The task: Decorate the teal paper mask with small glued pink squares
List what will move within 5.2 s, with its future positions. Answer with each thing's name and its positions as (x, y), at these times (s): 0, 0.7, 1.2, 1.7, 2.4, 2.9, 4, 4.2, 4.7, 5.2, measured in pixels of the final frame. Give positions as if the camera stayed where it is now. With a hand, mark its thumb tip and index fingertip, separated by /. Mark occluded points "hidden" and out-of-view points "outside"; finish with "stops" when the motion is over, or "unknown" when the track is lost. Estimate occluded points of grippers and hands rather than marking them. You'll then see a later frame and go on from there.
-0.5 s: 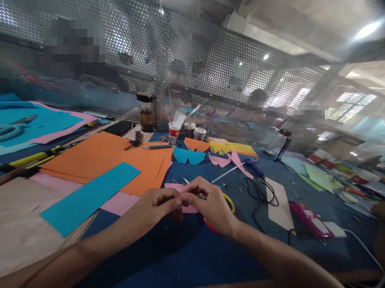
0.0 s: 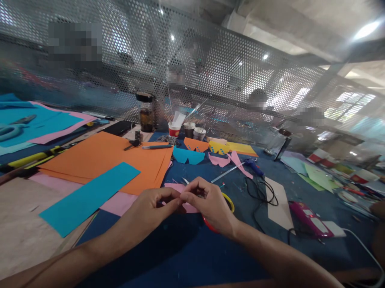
right hand: (181, 194)/(184, 195) (184, 192)/(183, 195) (186, 189)/(186, 192) (187, 187)/(187, 191) (185, 190)/(184, 190) (185, 190)/(185, 192) (188, 189)/(188, 192) (187, 189)/(187, 193) (188, 187)/(188, 192) (181, 197)/(185, 196)

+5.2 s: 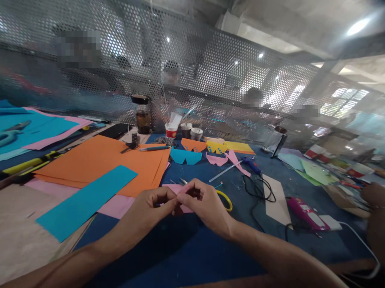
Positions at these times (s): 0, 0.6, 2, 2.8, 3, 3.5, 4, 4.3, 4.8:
small pink paper strip: (180, 194) (181, 196) (177, 190) (175, 198) (174, 201) (174, 201) (176, 196) stops
left hand: (182, 198)/(179, 211) (182, 201)/(179, 212) (177, 190)/(178, 200) (177, 193)/(176, 200) (178, 191)/(174, 201) (179, 192)/(173, 200) (181, 195)/(177, 201) stops
right hand: (178, 197)/(181, 196) (185, 186)/(186, 191) (174, 208)/(174, 204) (177, 209)/(173, 208) (175, 211)/(172, 210) (175, 212)/(172, 210) (178, 201)/(180, 200) (180, 196)/(181, 198) (179, 195)/(182, 196)

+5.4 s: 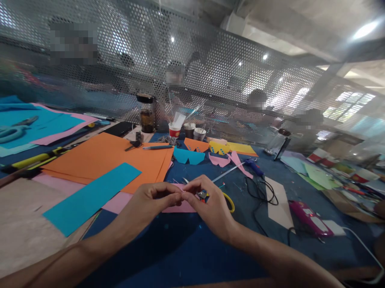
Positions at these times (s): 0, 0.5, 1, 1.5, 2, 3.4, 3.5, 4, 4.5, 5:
small pink paper strip: (181, 192) (183, 194) (182, 195) (182, 195) (182, 195) (181, 192) (182, 192) (184, 198) (184, 201) (184, 197)
left hand: (184, 195)/(185, 199) (187, 197)/(184, 196) (185, 197)/(182, 200) (185, 197)/(181, 201) (186, 198)/(183, 204) (185, 195)/(179, 201) (186, 195)/(180, 201) (184, 200)/(180, 207) (186, 202)/(182, 209) (185, 197)/(183, 201)
right hand: (183, 194)/(184, 192) (186, 193)/(187, 194) (184, 194)/(185, 195) (183, 195)/(184, 196) (185, 193)/(187, 197) (183, 193)/(186, 192) (185, 192)/(187, 193) (187, 199)/(188, 199) (185, 198)/(187, 200) (185, 193)/(186, 194)

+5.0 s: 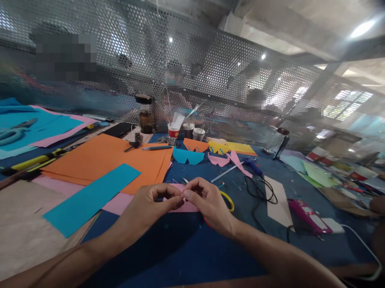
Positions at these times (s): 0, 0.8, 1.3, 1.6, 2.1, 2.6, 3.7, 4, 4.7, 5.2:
right hand: (184, 193)/(185, 193) (184, 194)/(186, 196) (185, 192)/(186, 194) (183, 194)/(183, 192) (182, 200)/(180, 199) (184, 203)/(182, 202) (184, 201)/(182, 201) (184, 202)/(183, 203) (185, 198)/(185, 199) (185, 198)/(186, 199)

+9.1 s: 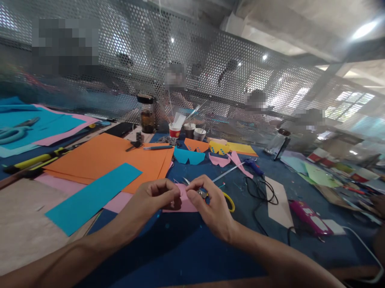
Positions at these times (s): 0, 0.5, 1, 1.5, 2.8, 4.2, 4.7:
left hand: (183, 189)/(178, 200) (183, 194)/(181, 203) (183, 191)/(178, 200) (183, 194)/(177, 203) (184, 193)/(177, 202) (180, 187)/(176, 197) (177, 182)/(176, 194)
right hand: (189, 192)/(188, 192) (187, 193)/(188, 198) (183, 197)/(184, 193) (181, 200)/(183, 196) (186, 195)/(186, 198) (215, 209)/(219, 203) (221, 210)/(222, 202)

